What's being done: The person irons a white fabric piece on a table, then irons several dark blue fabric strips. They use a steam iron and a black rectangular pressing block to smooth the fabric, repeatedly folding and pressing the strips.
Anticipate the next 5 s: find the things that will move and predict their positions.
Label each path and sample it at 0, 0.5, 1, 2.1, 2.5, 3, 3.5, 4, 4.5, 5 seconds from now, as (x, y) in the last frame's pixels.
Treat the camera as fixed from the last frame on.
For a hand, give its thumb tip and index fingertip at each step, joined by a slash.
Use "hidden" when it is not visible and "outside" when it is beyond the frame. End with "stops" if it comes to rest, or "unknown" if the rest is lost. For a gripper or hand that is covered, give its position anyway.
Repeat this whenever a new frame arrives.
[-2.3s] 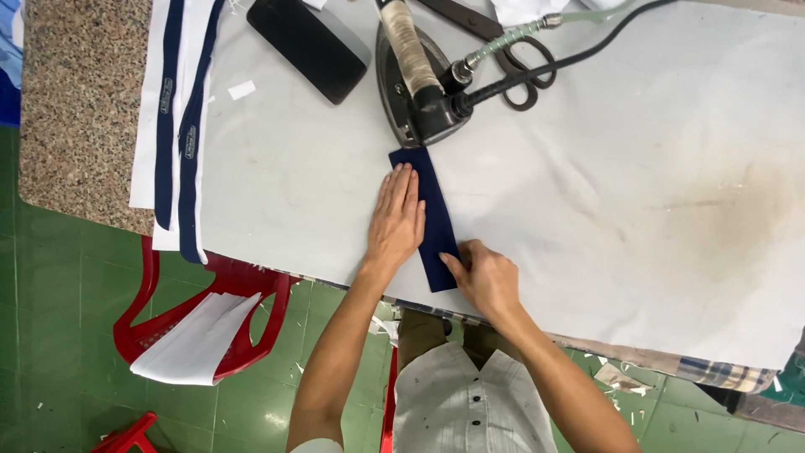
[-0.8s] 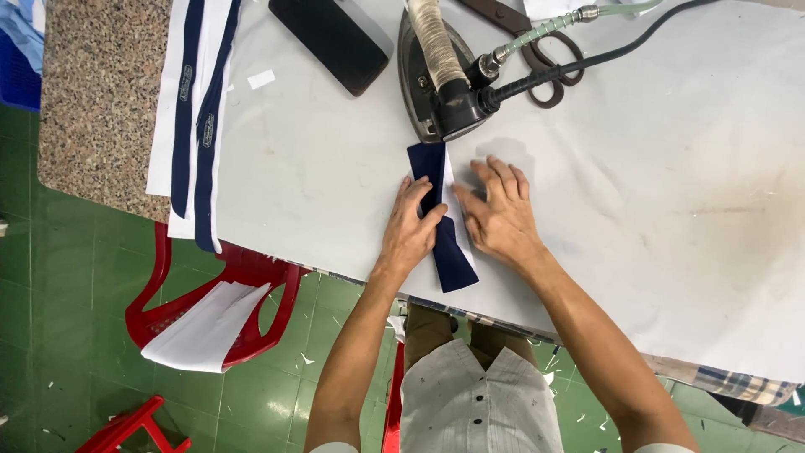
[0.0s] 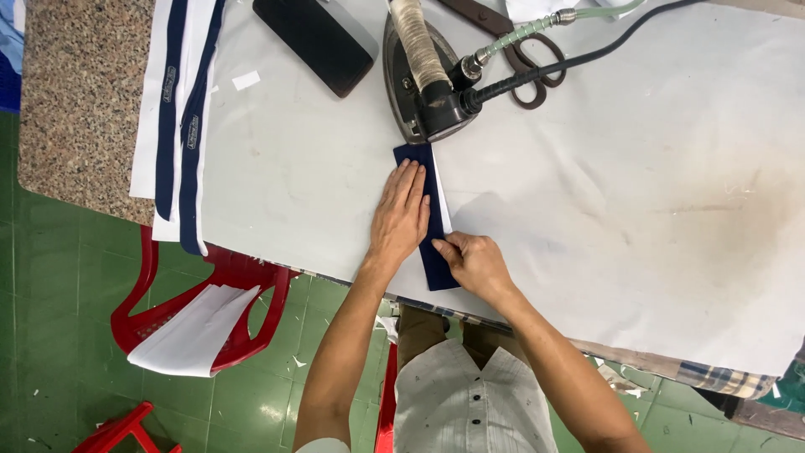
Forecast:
steam iron with wrapped handle: (426, 76) (426, 76) (426, 76) (426, 76) (423, 71) (416, 40) (416, 40) (416, 40) (416, 41) (432, 66)
right hand: (439, 243)/(446, 252) (449, 250)/(461, 251) (448, 248)/(453, 254) (451, 247)/(455, 255) (418, 88)/(416, 52) (445, 121)/(448, 122) (429, 144)/(428, 150) (430, 145)/(431, 148) (406, 43)/outside (427, 77)/outside

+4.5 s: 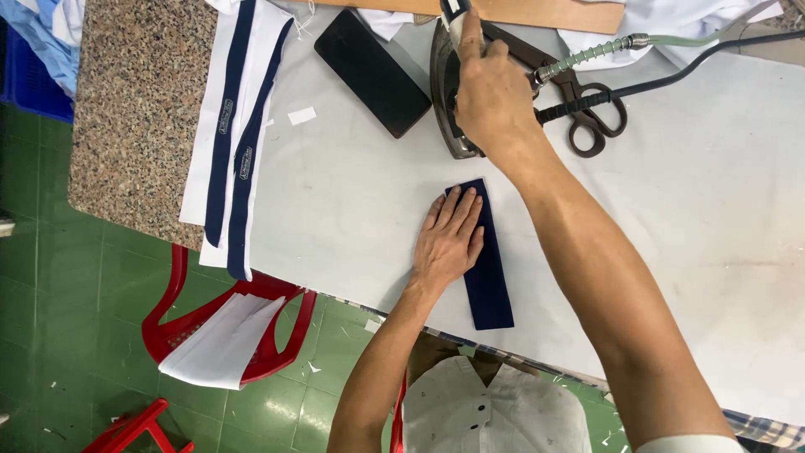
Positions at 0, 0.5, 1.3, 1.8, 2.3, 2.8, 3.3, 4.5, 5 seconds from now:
steam iron with wrapped handle: (478, 86) (491, 110) (488, 120) stops
left hand: (481, 225)/(479, 197) (482, 226)/(479, 199) (480, 225)/(484, 198) (479, 228)/(482, 198) (484, 258)/(488, 226) (484, 258)/(488, 227) (487, 260)/(492, 230) (487, 260)/(493, 230) (498, 296)/(502, 268)
right hand: (470, 90)/(476, 12) (488, 123)/(489, 45) (486, 290)/(503, 286) (491, 289)/(494, 298) (492, 298)/(490, 298) (493, 290)/(496, 300) (497, 297)/(505, 302) (497, 298)/(503, 304) (477, 130)/(487, 74)

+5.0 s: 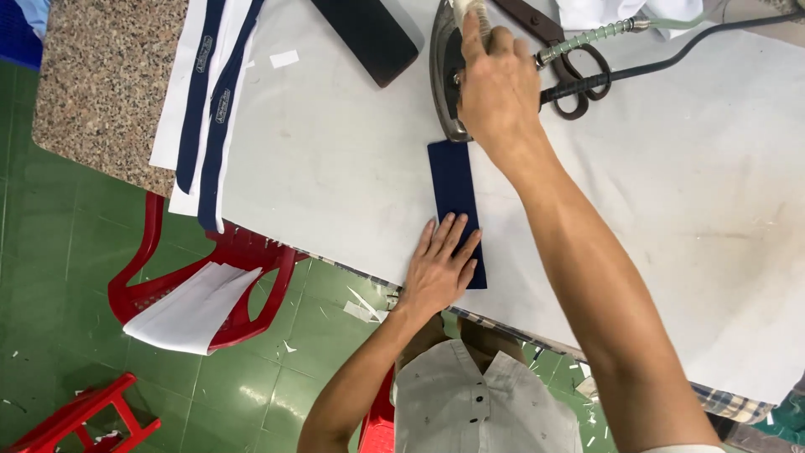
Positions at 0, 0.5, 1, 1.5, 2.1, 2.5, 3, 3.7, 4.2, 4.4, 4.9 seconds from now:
steam iron with wrapped handle: (478, 72) (485, 105) (476, 109) (476, 109) (476, 109) (476, 109) (476, 109) (476, 109) (476, 109) (476, 109) (482, 120)
left hand: (476, 256)/(481, 228) (475, 259)/(481, 232) (468, 247)/(463, 214) (463, 246)/(460, 212) (463, 247)/(470, 219) (464, 248)/(471, 229) (468, 250)/(473, 225) (473, 262)/(481, 234) (473, 262)/(481, 235) (473, 262)/(482, 236) (481, 291)/(484, 262)
right hand: (463, 76)/(475, 12) (472, 116)/(488, 72) (474, 271)/(485, 269) (473, 273)/(474, 276) (463, 280)/(472, 282) (467, 275)/(474, 279) (476, 276)/(475, 284) (477, 281)/(481, 281) (477, 281)/(480, 282) (480, 282)/(483, 284) (479, 122)/(484, 64)

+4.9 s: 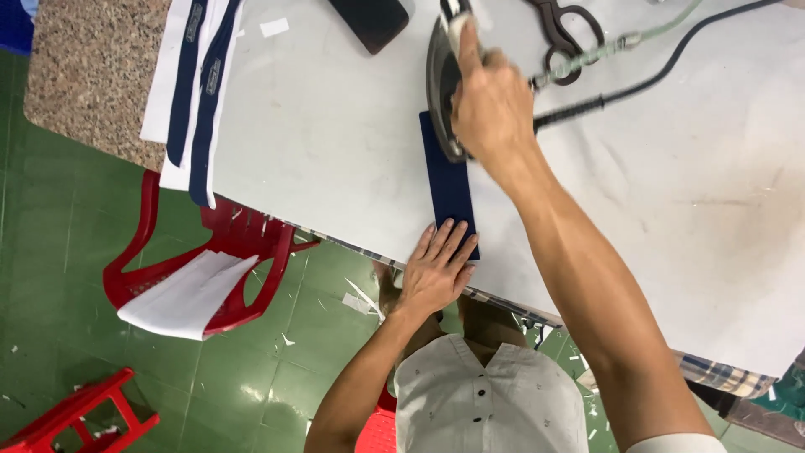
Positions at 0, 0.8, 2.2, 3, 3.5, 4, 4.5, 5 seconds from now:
steam iron with wrapped handle: (473, 88) (477, 137) (477, 137) (477, 137) (474, 134) (480, 148) (503, 255) (506, 265)
left hand: (474, 263)/(477, 234) (469, 250)/(462, 234) (469, 249)/(467, 236) (470, 267)/(479, 246) (469, 277)/(479, 252) (467, 277)/(473, 252) (455, 169)/(466, 131) (455, 159)/(470, 120)
right hand: (469, 86)/(473, 23) (498, 256)/(499, 247) (474, 256)/(475, 260) (485, 255)/(487, 251) (455, 189)/(485, 138) (450, 93)/(471, 104) (474, 214)/(498, 222) (485, 239)/(509, 236)

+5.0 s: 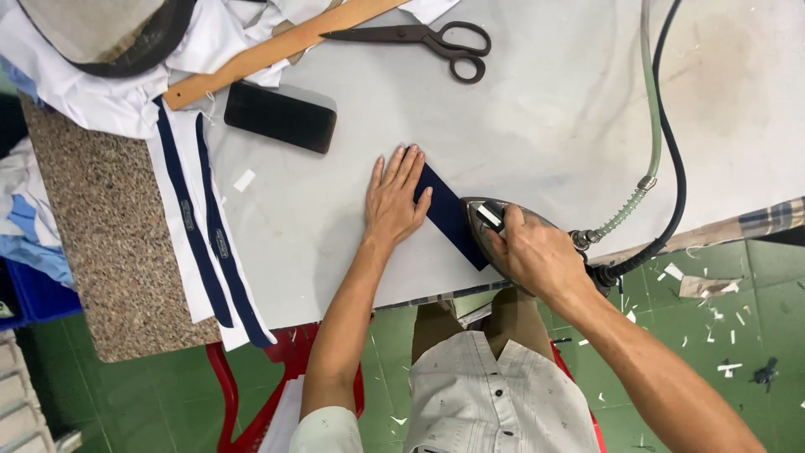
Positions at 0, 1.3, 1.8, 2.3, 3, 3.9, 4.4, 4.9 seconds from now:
steam iron with wrapped handle: (528, 243) (525, 241) (522, 243) (523, 241) (517, 240) (526, 252) (512, 237) (458, 175)
black rectangular pressing block: (280, 117) (281, 116) (360, 148) (410, 165) (402, 156) (390, 139) (385, 138) (404, 239)
left hand: (431, 188)/(423, 153) (321, 171)/(315, 102) (355, 175)/(376, 133) (396, 195)/(435, 157) (388, 186)/(427, 148) (377, 171)/(416, 135) (381, 170)/(412, 130) (432, 257)/(407, 231)
right hand: (494, 236)/(512, 221) (490, 233)/(509, 213) (489, 234)/(508, 212) (498, 249)/(524, 204) (482, 240)/(507, 218) (491, 247)/(517, 240) (478, 233)/(503, 225) (416, 169)/(443, 159)

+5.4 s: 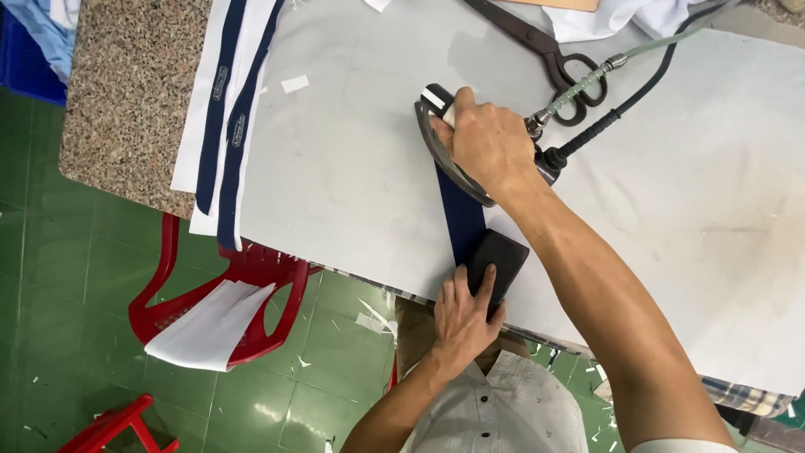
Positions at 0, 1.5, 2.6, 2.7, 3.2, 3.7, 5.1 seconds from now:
steam iron with wrapped handle: (478, 148) (657, 224) (646, 224) (646, 224) (646, 224) (646, 224) (491, 239)
navy fabric strip with white backing: (462, 211) (462, 211) (485, 250) (472, 241) (444, 262) (434, 220) (413, 210)
black rectangular pressing block: (492, 277) (485, 68) stops
left hand: (502, 301)/(493, 266) (449, 304)/(467, 281) (476, 242)/(465, 243) (485, 273)/(471, 260) (425, 277)/(414, 273) (439, 221)/(432, 180) (411, 229)/(391, 190)
right hand: (437, 127)/(467, 125) (659, 260)/(683, 231) (442, 257)/(469, 224) (454, 251)/(467, 236) (488, 248)/(482, 248) (592, 280)/(627, 265) (461, 249)/(481, 225)

